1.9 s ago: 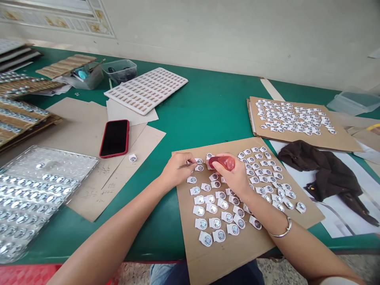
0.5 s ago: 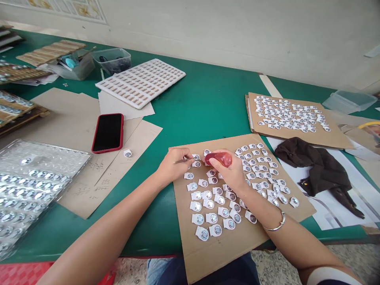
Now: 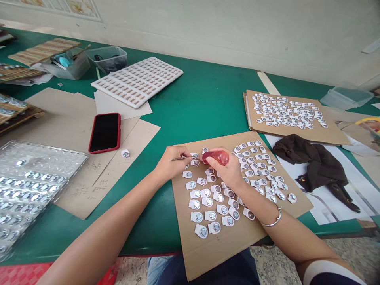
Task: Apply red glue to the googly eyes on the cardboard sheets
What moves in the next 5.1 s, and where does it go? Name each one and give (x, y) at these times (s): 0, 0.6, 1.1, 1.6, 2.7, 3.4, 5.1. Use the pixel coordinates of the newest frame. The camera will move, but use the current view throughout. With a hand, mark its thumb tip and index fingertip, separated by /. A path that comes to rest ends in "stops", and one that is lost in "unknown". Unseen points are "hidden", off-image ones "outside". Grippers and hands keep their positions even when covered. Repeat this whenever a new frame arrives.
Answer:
red glue squeeze bottle: (216, 158) (215, 157) (218, 155) (219, 155) (252, 149) (260, 151) (273, 147)
metal tweezers: (180, 158) (179, 158) (180, 157) (181, 157) (145, 185) (155, 207) (129, 206)
cardboard sheet with googly eyes: (232, 195) (232, 195) (232, 195) (232, 195) (232, 195) (232, 195) (221, 183)
left hand: (192, 158)/(191, 161) (193, 158)/(191, 160) (193, 158)/(191, 160) (193, 158)/(191, 160) (165, 177)/(161, 178) (177, 199)/(171, 199) (148, 191)/(145, 193)
right hand: (208, 158)/(210, 152) (208, 158)/(209, 151) (212, 155)/(213, 150) (212, 154)/(214, 150) (265, 141)/(247, 142) (278, 138)/(256, 145) (275, 133)/(273, 138)

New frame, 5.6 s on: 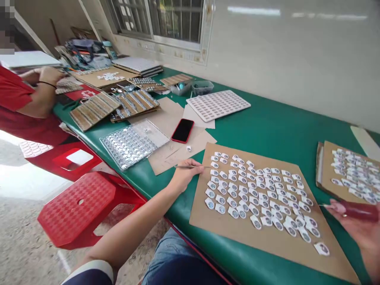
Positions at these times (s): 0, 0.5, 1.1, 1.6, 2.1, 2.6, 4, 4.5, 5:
red glue squeeze bottle: outside outside outside outside (375, 213) (285, 185) (253, 188) (241, 193) (239, 193)
metal tweezers: (190, 167) (191, 177) (196, 182) (196, 207) (194, 209) (203, 218) (220, 247) (224, 254) (224, 254)
cardboard sheet with googly eyes: (258, 199) (257, 189) stops
left hand: (206, 167)/(201, 167) (207, 179)/(201, 176) (210, 182)/(205, 180) (208, 202)/(208, 201) (208, 206)/(208, 205) (216, 213)/(219, 214) (222, 223)/(222, 231) stops

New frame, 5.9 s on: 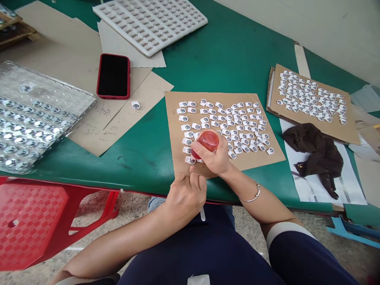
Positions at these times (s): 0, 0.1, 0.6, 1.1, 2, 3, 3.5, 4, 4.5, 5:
red glue squeeze bottle: (205, 143) (206, 143) (206, 143) (207, 142) (209, 140) (233, 150) (230, 170) (225, 168) stops
metal tweezers: (201, 199) (201, 200) (201, 200) (200, 200) (199, 199) (175, 165) (174, 164) stops
left hand: (196, 176)/(196, 182) (196, 176)/(196, 182) (196, 176)/(196, 182) (196, 176)/(196, 182) (196, 175)/(196, 183) (189, 163)/(187, 166) stops
right hand: (190, 143)/(199, 142) (191, 143)/(199, 142) (191, 142)/(199, 141) (191, 141)/(200, 142) (195, 138)/(205, 140) (216, 152)/(222, 145) (217, 168)/(225, 159) (214, 166)/(220, 158) stops

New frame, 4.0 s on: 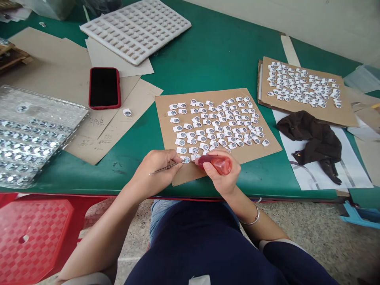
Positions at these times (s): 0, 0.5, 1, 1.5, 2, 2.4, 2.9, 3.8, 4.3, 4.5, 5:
red glue squeeze bottle: (216, 164) (215, 164) (215, 165) (215, 165) (216, 164) (215, 164) (214, 164) (212, 164) (266, 117) (240, 100) (214, 114)
metal tweezers: (164, 168) (166, 168) (166, 168) (166, 169) (165, 167) (165, 168) (165, 168) (165, 167) (155, 164) (158, 165) (164, 167)
left hand: (179, 165)/(181, 165) (179, 165)/(180, 165) (179, 165)/(180, 166) (179, 165)/(180, 166) (179, 165)/(180, 166) (179, 165)/(179, 166) (179, 165)/(180, 166) (178, 165)/(179, 165) (170, 158)/(170, 157) (173, 158)/(173, 157) (177, 158)/(178, 158)
right hand: (204, 164)/(210, 155) (203, 163)/(209, 155) (203, 164)/(209, 157) (203, 165)/(208, 158) (206, 164)/(210, 157) (204, 163)/(209, 157) (203, 163)/(208, 156) (200, 164)/(204, 158) (279, 103)/(260, 104) (240, 89)/(228, 99) (209, 105)/(206, 110)

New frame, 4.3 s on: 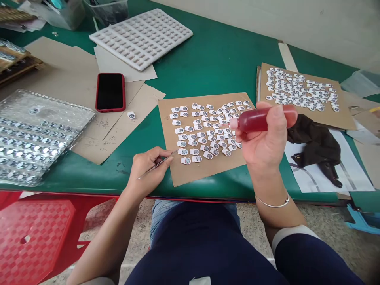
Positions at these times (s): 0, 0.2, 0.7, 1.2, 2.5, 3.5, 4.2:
red glue squeeze bottle: (263, 120) (238, 104) (214, 117) (204, 121) (190, 134) (192, 133) (194, 131)
metal tweezers: (157, 165) (161, 165) (167, 168) (176, 176) (189, 186) stops
left hand: (173, 159)/(172, 158) (175, 158)/(175, 158) (179, 159)/(180, 159) (180, 163)/(182, 166) (186, 165)/(188, 172) stops
right hand: (274, 107)/(257, 107) (238, 94)/(227, 103) (209, 108)/(206, 112) (196, 116)/(198, 117) (176, 135)/(183, 136) (178, 133)/(184, 135) (180, 130)/(188, 132)

